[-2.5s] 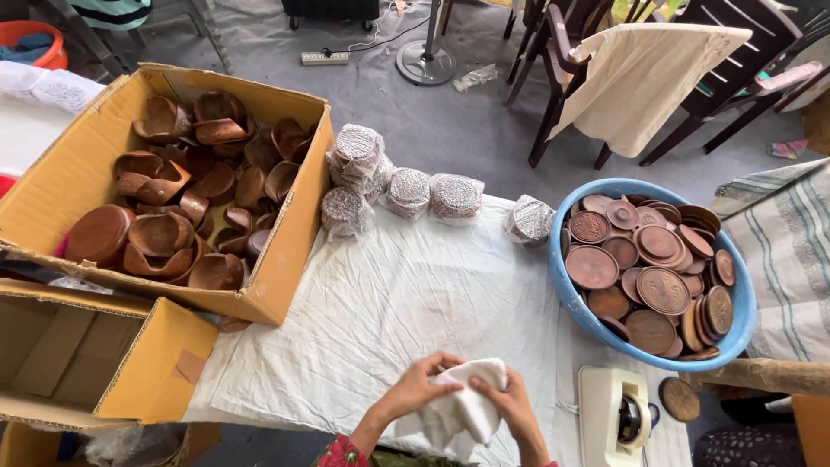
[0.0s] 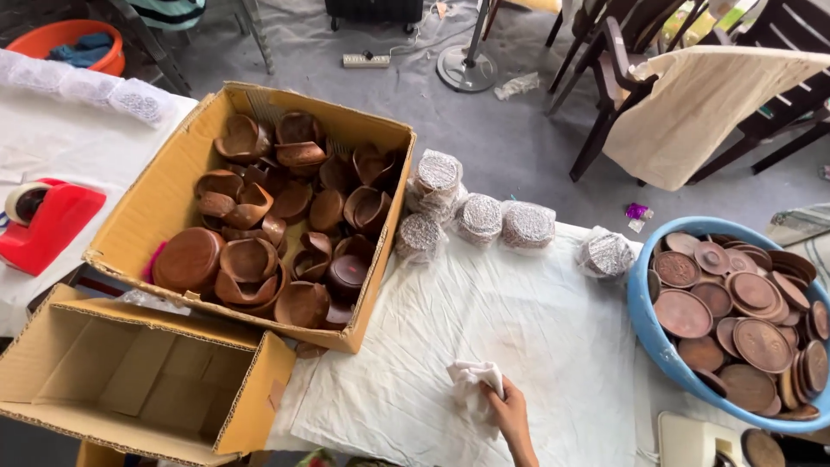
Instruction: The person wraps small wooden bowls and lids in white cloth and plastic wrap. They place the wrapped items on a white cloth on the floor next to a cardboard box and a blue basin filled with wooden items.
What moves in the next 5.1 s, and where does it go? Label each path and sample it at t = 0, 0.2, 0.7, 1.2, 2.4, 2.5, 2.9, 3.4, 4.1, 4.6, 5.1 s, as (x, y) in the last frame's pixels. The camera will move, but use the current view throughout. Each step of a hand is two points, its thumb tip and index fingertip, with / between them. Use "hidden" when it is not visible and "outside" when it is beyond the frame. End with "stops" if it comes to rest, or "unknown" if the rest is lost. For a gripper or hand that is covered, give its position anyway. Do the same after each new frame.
white wiping cloth: (475, 387) (470, 385) (462, 385) (465, 395) (540, 390) (534, 389) (533, 396) (533, 426) (521, 417) (501, 424) (498, 423)
round wooden coaster holder: (248, 262) (248, 262) (254, 255) (352, 244) (526, 406) (512, 397) (522, 408) (525, 400) (510, 390) (499, 395) (497, 392)
left hand: (392, 401)/(383, 392) (298, 302)/(286, 295) (279, 286)/(261, 270) (341, 249)/(344, 247) (536, 403)/(531, 396) (525, 397)/(522, 391) (536, 425)/(530, 421) (519, 396)/(512, 373) (502, 375)/(510, 368) (492, 374)/(511, 377) (469, 367)/(502, 385)
right hand: (485, 387)/(482, 380) (481, 385)/(478, 377) (473, 381)/(470, 374) (476, 392)/(474, 383) (553, 401)/(542, 375) (556, 413)/(531, 382) (549, 388)/(531, 372) (571, 396)/(547, 394) (502, 421)/(524, 409) (492, 421)/(503, 414) (481, 427)/(495, 405)

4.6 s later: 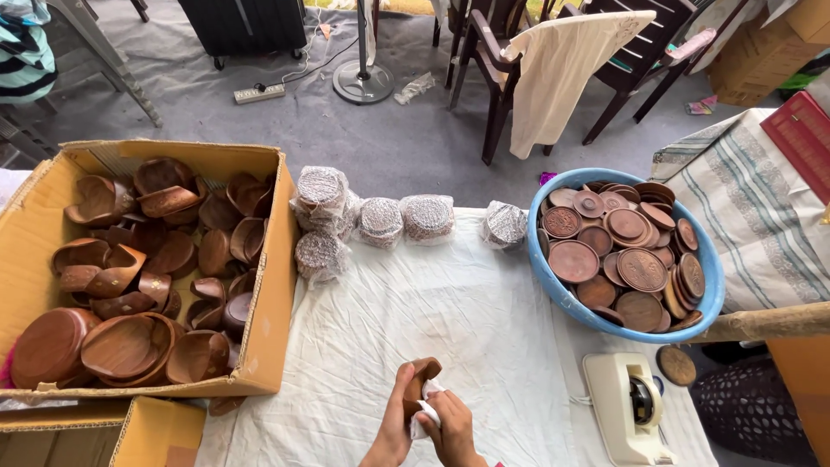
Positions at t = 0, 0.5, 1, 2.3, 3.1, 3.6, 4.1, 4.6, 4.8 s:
white wiping cloth: (427, 410) (416, 410) (433, 389) (452, 421) (437, 392) (445, 405) (432, 393) (442, 398) (425, 380)
round wooden coaster holder: (420, 383) (417, 380) (418, 366) (436, 394) (426, 381) (423, 390) (423, 376) (421, 378) (414, 379)
left hand: (404, 364)/(430, 361) (389, 365)/(426, 372) (401, 363)/(423, 352) (451, 399)/(438, 364) (419, 367)/(432, 368) (432, 383)/(418, 362) (413, 366)/(419, 364) (435, 371)/(418, 352) (409, 356)/(423, 358)
right hand: (416, 410)/(427, 400) (401, 420)/(408, 393) (434, 389)/(435, 393) (452, 383)/(437, 380) (436, 380)/(442, 357) (451, 373)/(449, 360) (435, 374)/(440, 356) (452, 368)/(452, 352) (419, 382)/(440, 347)

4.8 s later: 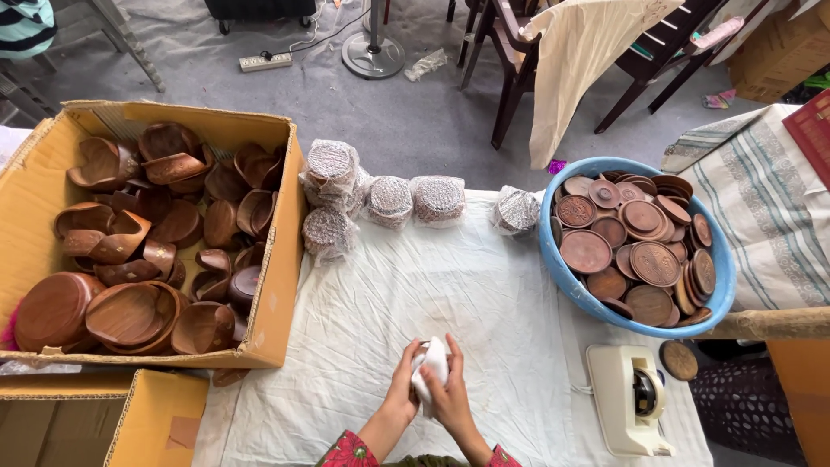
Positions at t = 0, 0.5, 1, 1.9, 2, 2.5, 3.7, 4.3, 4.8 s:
white wiping cloth: (432, 368) (452, 378) (471, 365) (457, 358) (455, 360) (452, 372) (450, 425) (477, 366) (450, 324)
round wooden coaster holder: (420, 367) (428, 366) (449, 386) (440, 375) (439, 374) (425, 364) (460, 375) (428, 334) (442, 347)
left hand: (416, 343)/(428, 346) (435, 361)/(416, 353) (463, 409)/(452, 360) (436, 363)/(432, 354) (427, 358)/(433, 360) (413, 352)/(416, 353) (469, 397)/(468, 354) (435, 347)/(436, 340) (454, 355)/(458, 344)
right hand: (426, 370)/(448, 337) (466, 355)/(459, 346) (470, 360)/(450, 354) (464, 357)/(462, 336) (455, 360)/(459, 336) (442, 367)/(450, 343) (466, 372)/(459, 362) (500, 352)/(488, 343) (448, 318)/(452, 319)

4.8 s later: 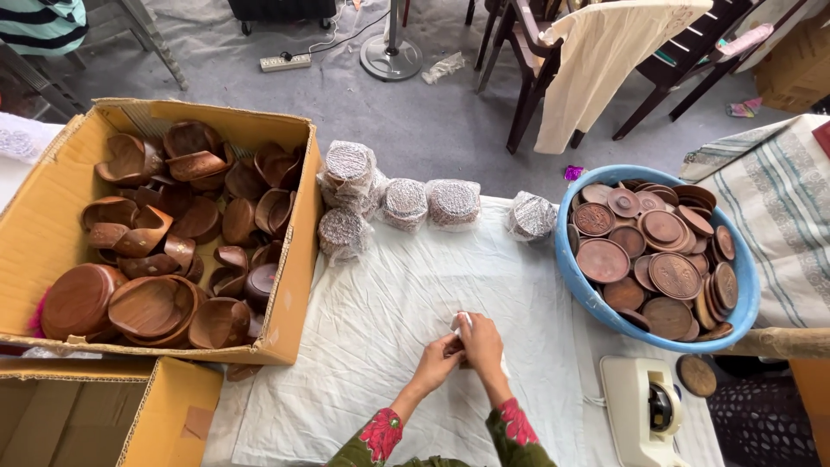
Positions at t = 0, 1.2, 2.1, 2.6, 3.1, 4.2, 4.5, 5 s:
white wiping cloth: (462, 322) (469, 301) (460, 290) (462, 302) (455, 291) (456, 286) (454, 290) (450, 294)
round wooden coaster holder: (454, 345) (461, 321) (460, 311) (455, 319) (452, 314) (451, 307) (448, 310) (448, 320)
left hand: (466, 353)/(470, 342) (463, 304)/(470, 317) (461, 333)/(460, 330) (457, 310)/(454, 317) (449, 301)/(453, 312) (448, 306)/(448, 307) (451, 286)/(448, 295) (448, 301)/(451, 308)
right hand: (461, 316)/(465, 317) (469, 298)/(474, 291) (463, 284)/(467, 291) (465, 301)/(466, 294) (457, 289)/(460, 290) (459, 281)/(461, 283) (456, 288)/(461, 282) (454, 286)/(455, 290)

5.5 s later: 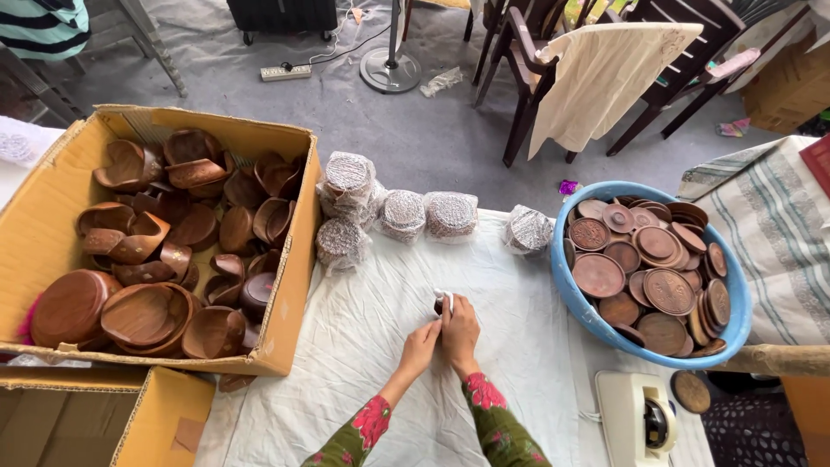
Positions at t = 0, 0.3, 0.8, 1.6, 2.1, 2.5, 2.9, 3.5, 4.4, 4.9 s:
white wiping cloth: (445, 300) (447, 296) (448, 307) (472, 374) (464, 313) (473, 320) (514, 366) (649, 322) (652, 304) (662, 300)
round wooden coaster holder: (442, 315) (442, 312) (441, 324) (459, 329) (455, 330) (458, 330) (448, 317) stops
left hand: (438, 319)/(439, 322) (432, 330)/(432, 328) (439, 307)/(437, 314) (446, 342)/(444, 321) (460, 358)/(443, 312) (460, 355)/(446, 314) (450, 344)/(432, 306) (428, 352)/(414, 319) (427, 351)/(418, 324) (428, 352)/(418, 325)
right hand: (445, 299)/(449, 296) (448, 293)/(448, 293) (448, 311)/(453, 299) (479, 372)/(473, 361) (471, 317)/(470, 302) (473, 329)/(477, 304) (521, 353)/(521, 341) (631, 308)/(659, 306) (633, 298)/(656, 288) (620, 278)/(645, 251)

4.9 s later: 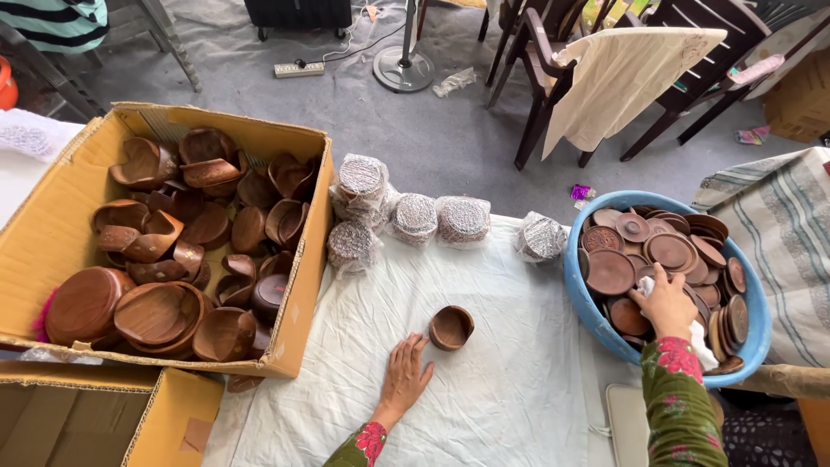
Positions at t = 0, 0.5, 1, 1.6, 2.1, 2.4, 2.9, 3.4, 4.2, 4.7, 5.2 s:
white wiping cloth: (674, 318) (693, 320) (501, 378) (448, 392) (455, 373) (460, 366) (455, 391) (460, 363) (463, 379) (477, 416) (498, 401)
small carved wooden coaster: (632, 227) (560, 284) (478, 349) hidden hidden hidden (446, 382) hidden hidden (452, 407) (473, 398)
left hand: (433, 363)/(424, 336) (432, 363)/(424, 336) (421, 339)/(439, 334) (437, 350)/(480, 351) (428, 345)/(471, 341) (449, 352)/(456, 331) (439, 344)/(455, 352) (444, 347)/(475, 344) (500, 409)/(476, 343) (462, 432)/(455, 378) (472, 429)/(471, 371)
right hand: (631, 293)/(657, 266) (645, 288)/(667, 284) (489, 380)/(495, 365) (430, 419)/(433, 371) (444, 397)/(456, 355) (473, 370)/(462, 353) (446, 382)/(452, 360) (458, 368)/(463, 344) (491, 376)/(460, 361) (472, 394)/(471, 390) (489, 378)/(493, 374)

